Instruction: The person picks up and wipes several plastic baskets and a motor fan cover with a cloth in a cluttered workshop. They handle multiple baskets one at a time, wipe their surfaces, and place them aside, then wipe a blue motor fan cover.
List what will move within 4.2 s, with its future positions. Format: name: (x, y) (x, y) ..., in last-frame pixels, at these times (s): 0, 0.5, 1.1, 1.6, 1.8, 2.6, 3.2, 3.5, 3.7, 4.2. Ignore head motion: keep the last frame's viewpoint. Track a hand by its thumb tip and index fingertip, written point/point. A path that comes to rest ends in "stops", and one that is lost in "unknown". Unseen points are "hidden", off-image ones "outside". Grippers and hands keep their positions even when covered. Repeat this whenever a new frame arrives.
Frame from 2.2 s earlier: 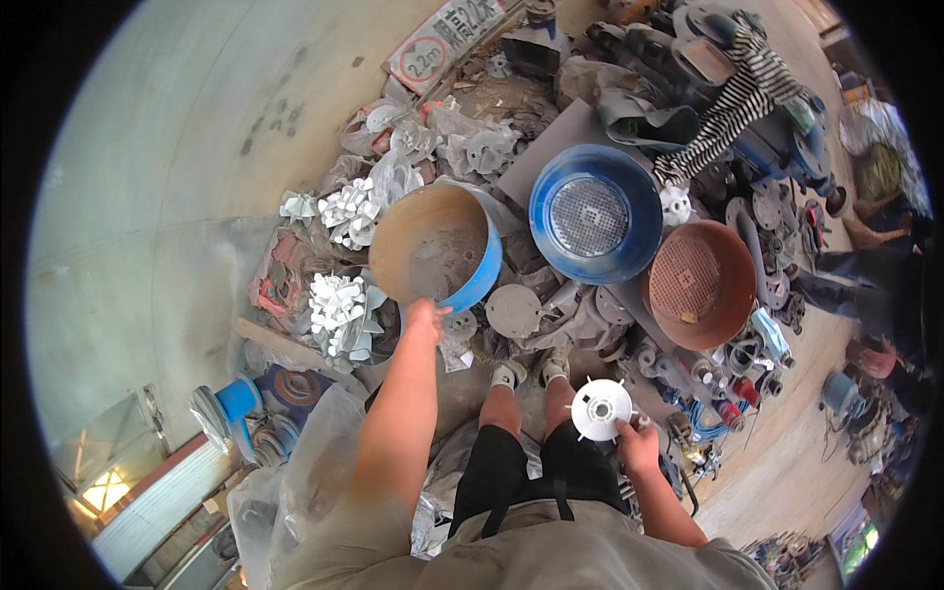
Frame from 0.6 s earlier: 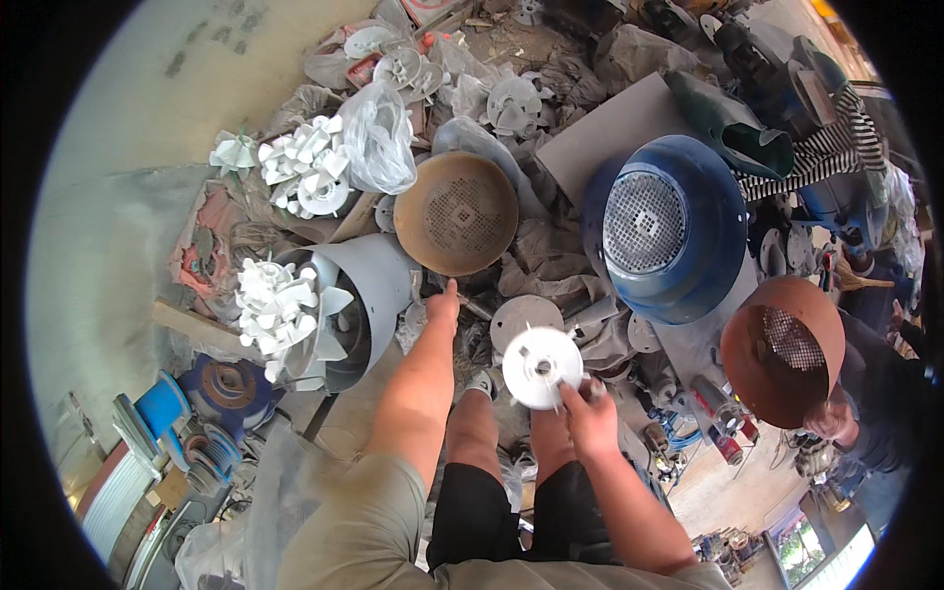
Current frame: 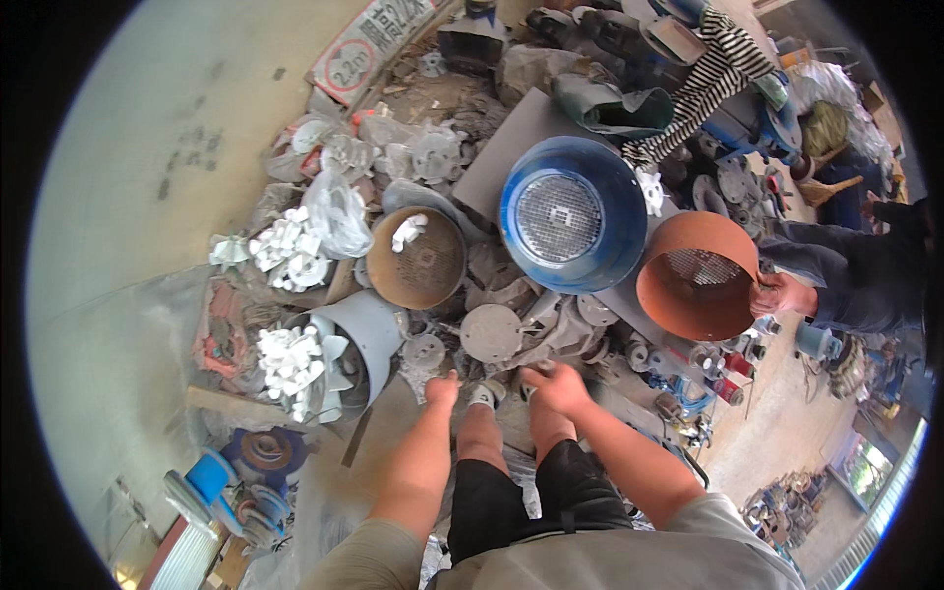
white plastic fan impeller: (410, 232) (410, 232) (409, 229) (296, 245) hidden hidden hidden hidden hidden hidden
large blue motor fan cover: (571, 215) (571, 215) (571, 215) (571, 215) (566, 216) (476, 257) (406, 262) (410, 254) (413, 253) (441, 258)
small metal socket wrench: (541, 369) (604, 410) (539, 415) (543, 327) hidden hidden hidden hidden hidden hidden
left hand: (455, 369)/(454, 385) (424, 279)/(417, 296) (387, 240)/(386, 249) (283, 277)/(296, 280) (271, 286)/(285, 286) (457, 416)/(464, 424) (369, 412)/(398, 406) (366, 398)/(384, 397) (372, 398)/(385, 396) (381, 402)/(385, 398)
right hand: (527, 374)/(529, 372) (586, 402)/(576, 407) (521, 416)/(513, 421) (546, 344)/(556, 325) (546, 306)/(551, 292) (532, 315)/(530, 313) (445, 281)/(446, 281) (457, 281)/(459, 280) (458, 281)/(458, 277) (369, 350)/(381, 334)

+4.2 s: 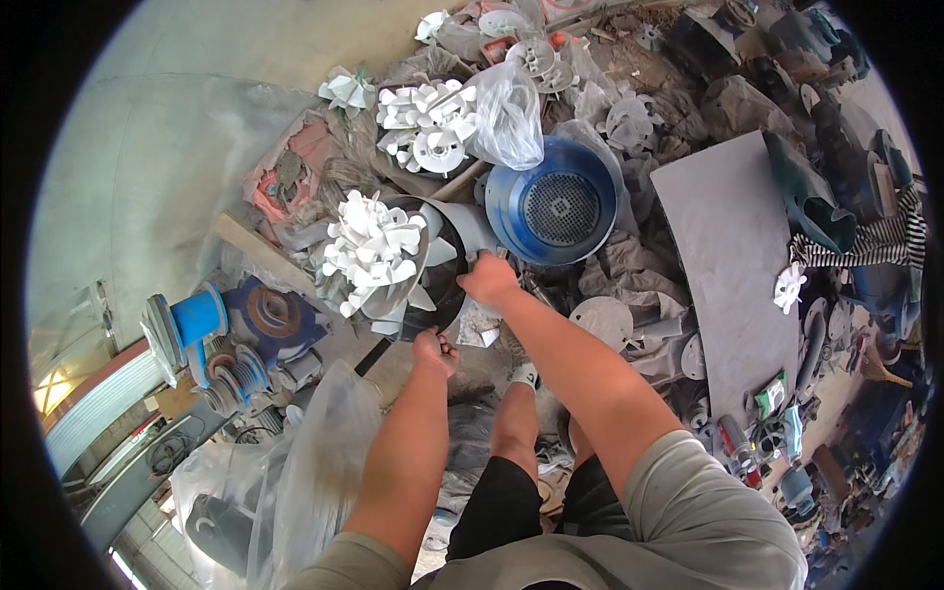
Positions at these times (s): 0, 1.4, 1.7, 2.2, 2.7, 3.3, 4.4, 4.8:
grey fan cover filled with white impellers: (422, 265) (558, 193) (581, 214) (581, 214) (581, 214) hidden hidden hidden
small metal socket wrench: hidden (658, 413) (679, 481) (742, 534) (592, 579) hidden (426, 485) (416, 467)
handful of small bolts: (445, 347) hidden hidden (755, 574) outside hidden hidden hidden
left hand: (434, 330)/(441, 328) (520, 249)/(528, 267) (615, 364)/(620, 387) (799, 540)/(775, 553) outside (680, 542)/(670, 556) (658, 584)/(658, 584) outside
right hand: (463, 275)/(481, 263) (637, 406)/(628, 405) (677, 471)/(664, 474) (755, 524)/(748, 508) (601, 573)/(590, 564) (478, 529)/(460, 522) (436, 487)/(426, 476) (432, 473)/(419, 455)

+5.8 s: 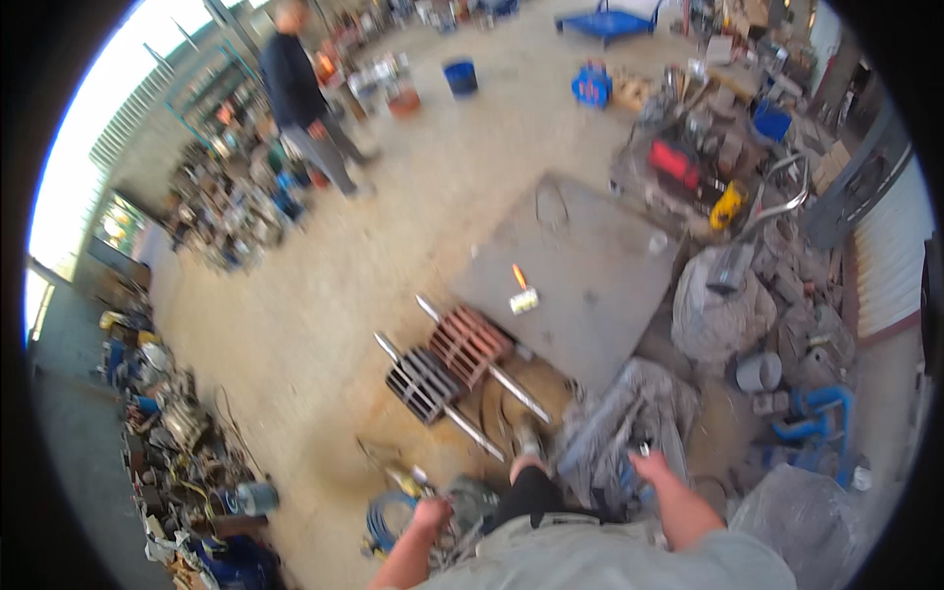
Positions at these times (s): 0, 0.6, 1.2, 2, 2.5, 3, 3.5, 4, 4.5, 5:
small metal socket wrench: (645, 447) (690, 496) (593, 256) (433, 37) (472, 41) (453, 17) (441, 3) (429, 3) (402, 11) (383, 32)
handful of small bolts: hidden hidden (453, 150) hidden hidden (438, 45) (420, 28) (425, 15) (408, 18) (406, 39)
left hand: (447, 494)/(456, 497) (423, 293)/(428, 294) (433, 141)/(463, 134) (456, 83)/(458, 83) (447, 38)/(456, 37) (440, 43)/(444, 43) (420, 25)/(423, 27) (425, 13)/(428, 14) (410, 14)/(410, 20) (395, 28)/(393, 37)
right hand: (630, 455)/(641, 459) (695, 504)/(702, 512) (673, 322)/(675, 319) (434, 69)/(436, 71) (476, 60)/(480, 66) (450, 35)/(454, 41) (439, 21)/(444, 22) (434, 14)/(435, 17) (404, 23)/(406, 24) (392, 44)/(396, 41)

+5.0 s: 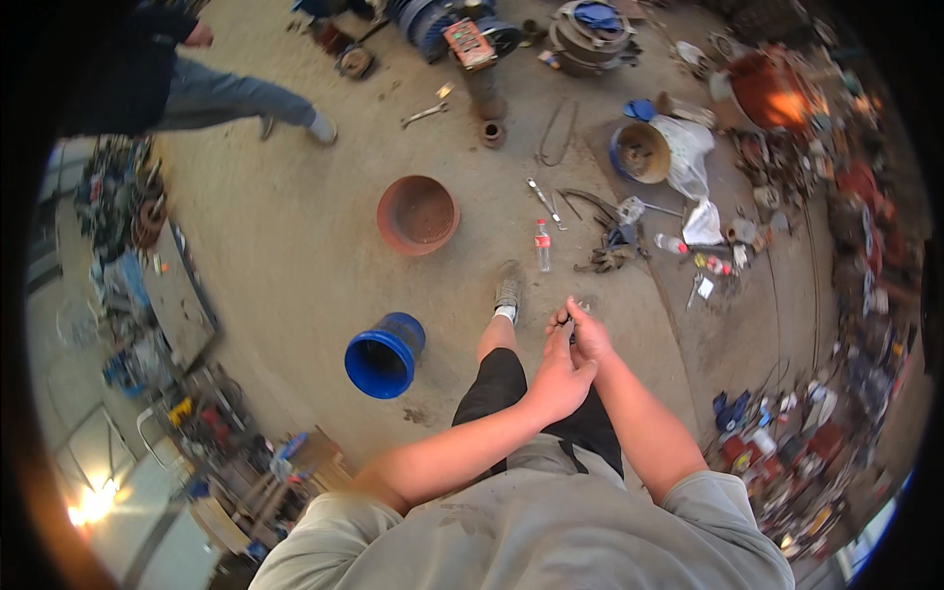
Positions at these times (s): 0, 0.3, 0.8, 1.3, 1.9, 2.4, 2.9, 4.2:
orange motor fan cover: (417, 215) (417, 215) (417, 215) (415, 223) (443, 249) (448, 256) stops
small metal socket wrench: (580, 310) (562, 306) (536, 219) (518, 208) stops
handful of small bolts: (522, 350) (508, 309) hidden hidden hidden hidden hidden hidden
left hand: (590, 364)/(569, 324) (518, 302)/(506, 290) (459, 237)/(443, 232) (433, 225)/(429, 231) (414, 284)/(417, 269) (422, 284)/(424, 277) (421, 281)/(422, 281) (434, 278)/(429, 282)
right hand: (572, 297)/(565, 318) (551, 278)/(561, 299) (532, 223)/(540, 221) (519, 201)/(519, 181) (450, 209)/(451, 199) (451, 222)/(457, 211) stops

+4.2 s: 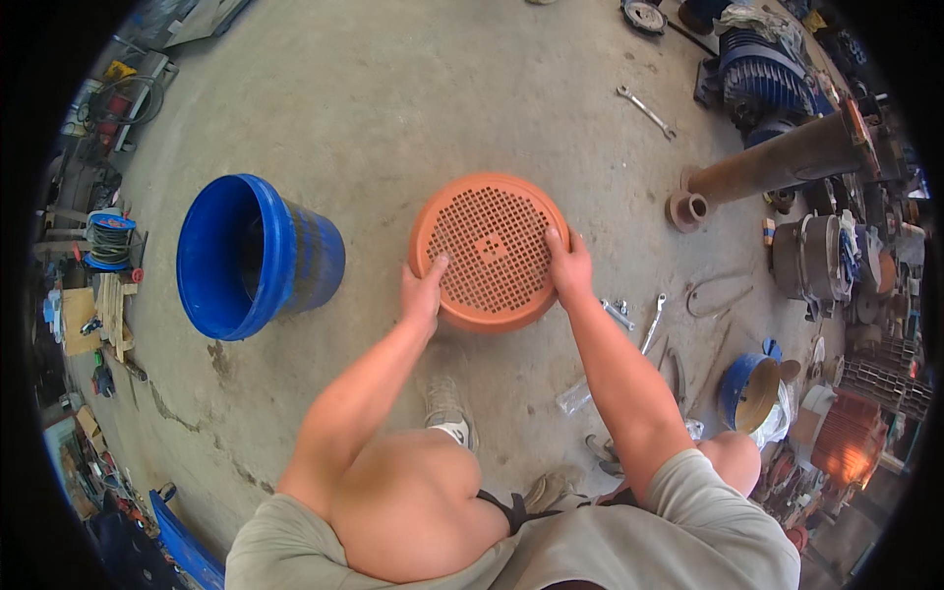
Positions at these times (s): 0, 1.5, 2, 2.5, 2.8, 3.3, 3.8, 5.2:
orange motor fan cover: (490, 251) (416, 460) (426, 447) stops
left hand: (443, 256)/(425, 253) (359, 477)/(371, 461) (372, 441)/(364, 430) (387, 419)/(367, 378) (450, 446)/(464, 411) unknown
right hand: (551, 229)/(562, 227) (423, 429)/(446, 398) (451, 430)/(478, 409) (454, 439)/(495, 416) (604, 499)/(611, 483) outside outside/(581, 589) outside

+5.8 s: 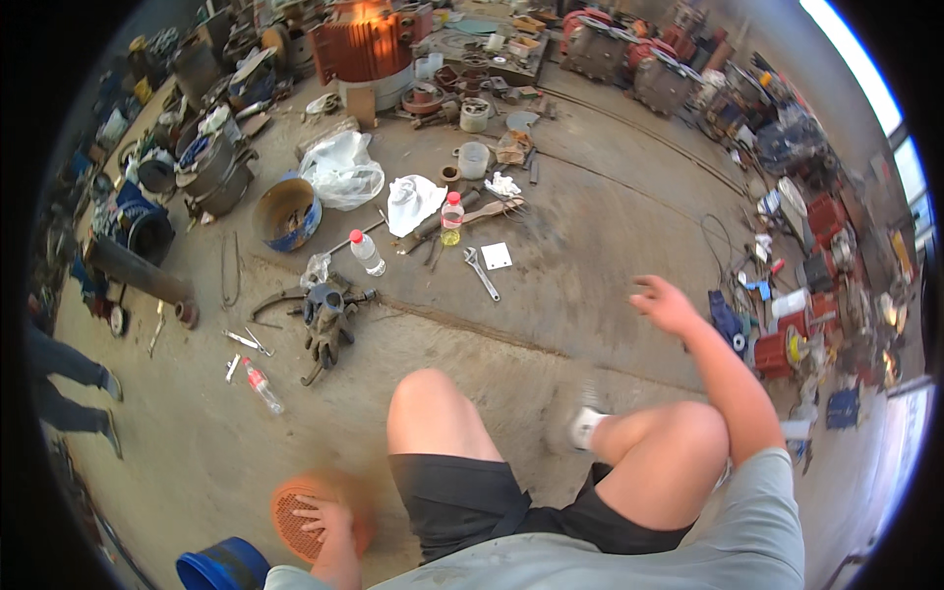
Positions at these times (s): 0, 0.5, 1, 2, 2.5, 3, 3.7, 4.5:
wooden wire brush: (493, 209) (499, 211) (561, 167) (372, 489) (372, 556) (408, 552) (386, 563) (230, 453)
left hand: (338, 489)/(296, 496) (353, 523)/(304, 520) (354, 528)/(315, 503) (334, 533)/(331, 556) outside/(378, 583) outside outside (373, 584)/(382, 588)
right hand: (635, 302)/(638, 284) (474, 223)/(477, 217) (569, 153)/(564, 162) (361, 441)/(351, 466) (356, 507)/(353, 534) (373, 500)/(382, 519) (377, 509)/(375, 533) (247, 446)/(242, 427)

